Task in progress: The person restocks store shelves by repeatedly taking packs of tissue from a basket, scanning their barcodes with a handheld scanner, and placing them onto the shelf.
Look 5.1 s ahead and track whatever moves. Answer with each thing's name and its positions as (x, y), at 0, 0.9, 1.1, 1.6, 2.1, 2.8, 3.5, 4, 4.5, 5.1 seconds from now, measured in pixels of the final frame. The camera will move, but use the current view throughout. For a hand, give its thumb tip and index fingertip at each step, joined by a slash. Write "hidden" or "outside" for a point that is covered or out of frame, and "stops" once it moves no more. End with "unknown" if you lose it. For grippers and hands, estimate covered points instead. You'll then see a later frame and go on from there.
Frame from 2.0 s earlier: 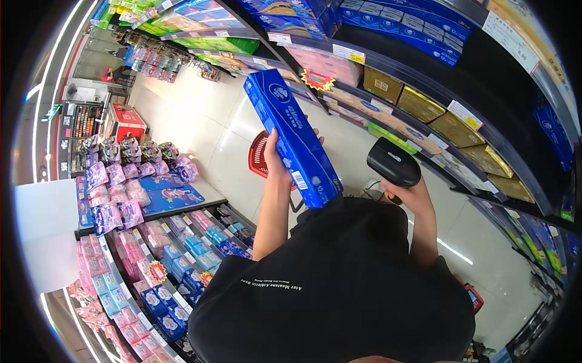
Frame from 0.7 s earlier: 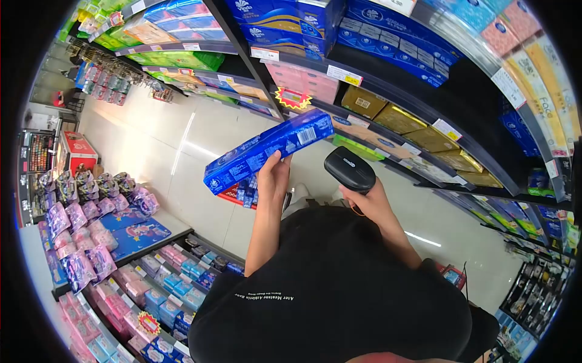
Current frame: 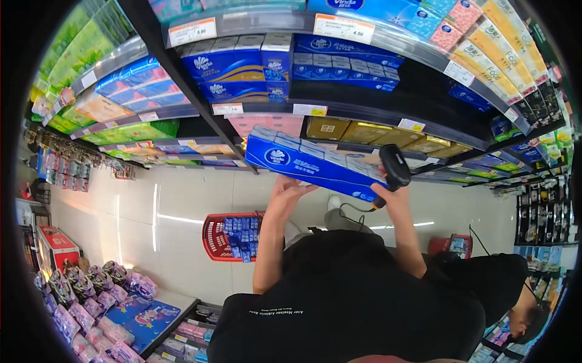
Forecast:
black handheld barcode scanner: (394, 168) (406, 89) (405, 90) (396, 97) (287, 211) (282, 240) (272, 232) (309, 206) (359, 205) (341, 212)
long blue tissue pack: (316, 165) (347, 84) stops
long blue tissue pack: hidden hidden hidden hidden hidden (232, 248) (243, 261) (247, 229) (270, 199) (276, 174)
left hand: (303, 183)/(303, 163) (359, 121)/(354, 111) (337, 161)/(334, 156) (307, 235)/(294, 234) (274, 244)/(276, 244) (245, 248)/(242, 254) (247, 268)/(248, 269) (273, 259)/(266, 243) (311, 230)/(287, 213) (290, 224)/(261, 198)
right hand: (372, 189)/(383, 164) (402, 98)/(410, 85) (403, 100)/(408, 85) (391, 113)/(399, 89) (294, 228)/(297, 217) (288, 250)/(286, 247) (277, 246)/(278, 241) (315, 221)/(316, 217) (371, 220)/(359, 203) (351, 222)/(343, 206)

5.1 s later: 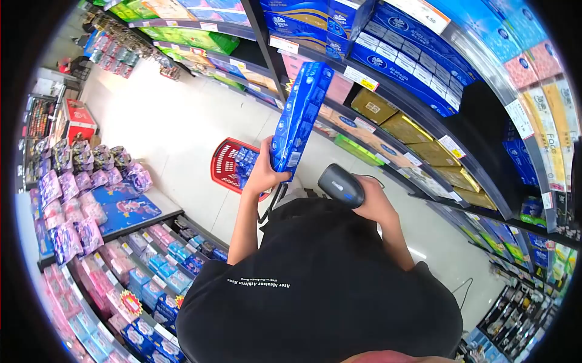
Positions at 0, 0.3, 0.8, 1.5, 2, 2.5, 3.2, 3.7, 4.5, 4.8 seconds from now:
black handheld barcode scanner: (341, 186) (393, 152) (414, 172) (478, 145) (471, 137) (464, 144) (469, 128) (468, 127) (466, 121) (467, 126)
long blue tissue pack: (299, 121) (321, 135) (353, 163) (418, 94) (414, 93) (408, 98) (409, 89) (409, 85) stops
left hand: (289, 173)/(275, 136) (276, 173)/(278, 137) (301, 176)/(322, 140) (392, 85)/(403, 64) (389, 81)/(399, 60) (375, 75)/(386, 65) (384, 81)/(393, 62) (392, 83)/(413, 72) (422, 112)/(443, 90) (424, 115)/(441, 91)
right hand: (345, 200)/(346, 182) (377, 153)/(376, 145) (397, 173)/(403, 167) (455, 143)/(466, 137) (452, 139)/(458, 141) (442, 143)/(452, 138) (454, 126)/(456, 133) (456, 120)/(456, 127) (451, 120)/(451, 127) (454, 129)/(459, 130)

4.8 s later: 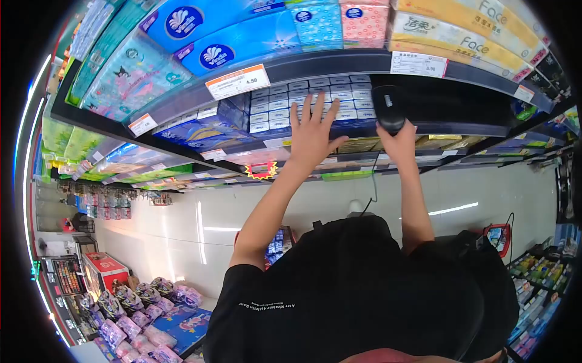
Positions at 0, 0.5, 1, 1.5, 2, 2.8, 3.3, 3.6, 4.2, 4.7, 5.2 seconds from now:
black handheld barcode scanner: (388, 109) (359, 120) (358, 125) (356, 122) (373, 110) (395, 100) (378, 98) (378, 107) (374, 120) (390, 159) (396, 190)
long blue tissue pack: (314, 117) (314, 117) (313, 121) (300, 116) (310, 118) stops
long blue tissue pack: hidden hidden hidden hidden hidden (249, 244) (256, 244) (250, 245) (248, 264) (207, 268) (293, 246)
left hand: (343, 135)/(338, 104) (306, 105)/(288, 85) (302, 99)/(291, 85) (329, 92)/(307, 79) (292, 198)/(296, 193) (254, 234)/(248, 237) (262, 235)/(253, 240) (252, 245)/(252, 249) (252, 281)/(257, 278) (243, 314)/(232, 291) (293, 270)/(298, 239)
right hand: (377, 124)/(384, 118) (361, 133)/(366, 106) (358, 135)/(363, 105) (351, 135)/(355, 99) (365, 129)/(371, 123) (391, 120)/(395, 114) (379, 123)/(383, 116) (373, 127)/(377, 121) (362, 132)/(367, 131) (378, 169)/(376, 161) (386, 200)/(384, 195)

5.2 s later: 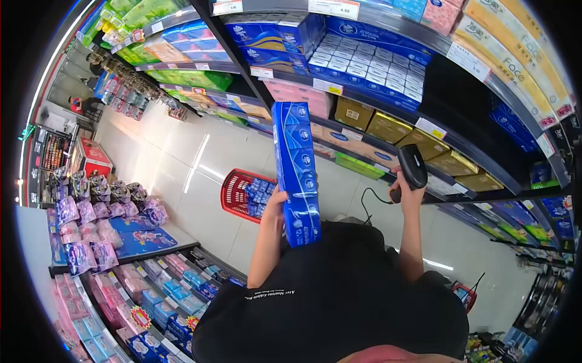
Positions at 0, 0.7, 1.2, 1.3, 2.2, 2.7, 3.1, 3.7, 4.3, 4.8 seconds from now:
black handheld barcode scanner: (412, 168) (361, 202) (353, 197) (355, 185) (364, 143) (447, 133) (447, 95) (427, 87) (414, 86) (364, 87)
long blue tissue pack: (296, 172) (292, 164) (291, 177) (283, 174) (304, 104) (373, 78) (383, 57) (382, 61) (377, 53) (372, 47)
left hand: (286, 193)/(303, 171) (295, 191)/(275, 162) (292, 197)/(271, 168) (287, 196)/(269, 166) (299, 116)/(320, 100) (356, 77)/(360, 74) (378, 73)/(369, 45) (361, 51)/(360, 36) (327, 115)/(328, 105) (272, 216)/(273, 224)
right hand: (400, 173)/(399, 168) (364, 220)/(367, 192) (354, 215)/(357, 190) (350, 206)/(357, 179) (340, 160)/(363, 137) (417, 131)/(431, 126) (431, 96)/(443, 91) (422, 90)/(429, 78) (406, 95)/(427, 72) (366, 102)/(365, 73)

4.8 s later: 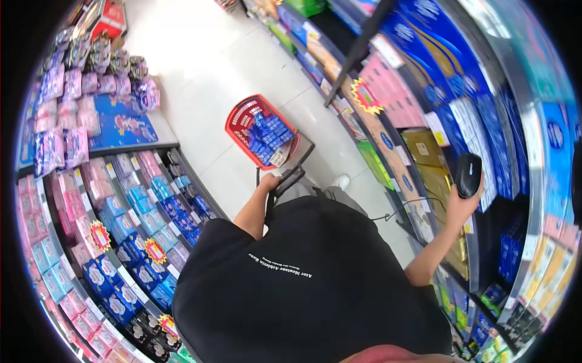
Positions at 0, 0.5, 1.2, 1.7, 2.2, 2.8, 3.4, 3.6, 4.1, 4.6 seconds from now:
black handheld barcode scanner: (468, 175) (470, 177) (455, 162) (453, 163) (399, 188) (390, 222) (416, 223) (423, 226) (418, 227) (414, 223)
long blue tissue pack: hidden hidden (259, 144) (260, 148) (284, 155) (361, 232) (405, 223) (399, 203) (391, 207) (387, 204)
left hand: (281, 176)/(276, 182) (278, 157)/(274, 155) (271, 154)/(264, 152) (260, 155)/(261, 161) (270, 179)/(262, 160) (350, 257)/(382, 245) (399, 265)/(432, 260) unknown
right hand: (458, 186)/(480, 168) (458, 185)/(479, 174) (447, 168)/(472, 152) (449, 169)/(462, 159) (389, 206)/(407, 179) (370, 246)/(386, 213) (382, 236)/(411, 215) (387, 237)/(411, 219) (379, 239)/(406, 218) (378, 237)/(403, 217)

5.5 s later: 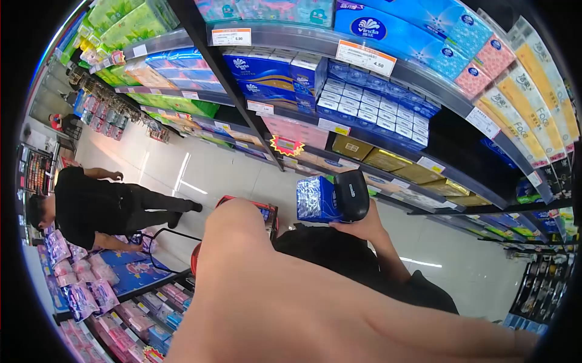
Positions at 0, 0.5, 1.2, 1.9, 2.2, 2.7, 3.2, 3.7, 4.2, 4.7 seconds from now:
black handheld barcode scanner: (351, 195) (374, 191) (435, 182) (412, 192) (432, 201) (460, 152) (450, 139) (444, 190) (451, 223) (389, 208)
long blue tissue pack: (316, 199) (346, 192) (359, 183) (325, 172) (357, 164) (392, 117) (392, 108) (388, 123) (333, 194) (271, 149)
left hand: (365, 342)/(355, 312) (361, 206)/(370, 159) (302, 183)/(292, 162) (256, 173)/(269, 145) (305, 150)/(307, 132) (359, 116)/(362, 116) (390, 113)/(395, 90) (373, 122)/(385, 111) (350, 142)/(351, 123) (261, 144)/(285, 137)
right hand: (333, 224)/(341, 198) (356, 220)/(366, 186) (413, 199)/(422, 190) (402, 200)/(402, 191) (414, 204)/(422, 194) (436, 155)/(444, 157) (430, 145)/(435, 144) (431, 194)/(433, 189) (432, 237)/(441, 208) (380, 234)/(383, 192)

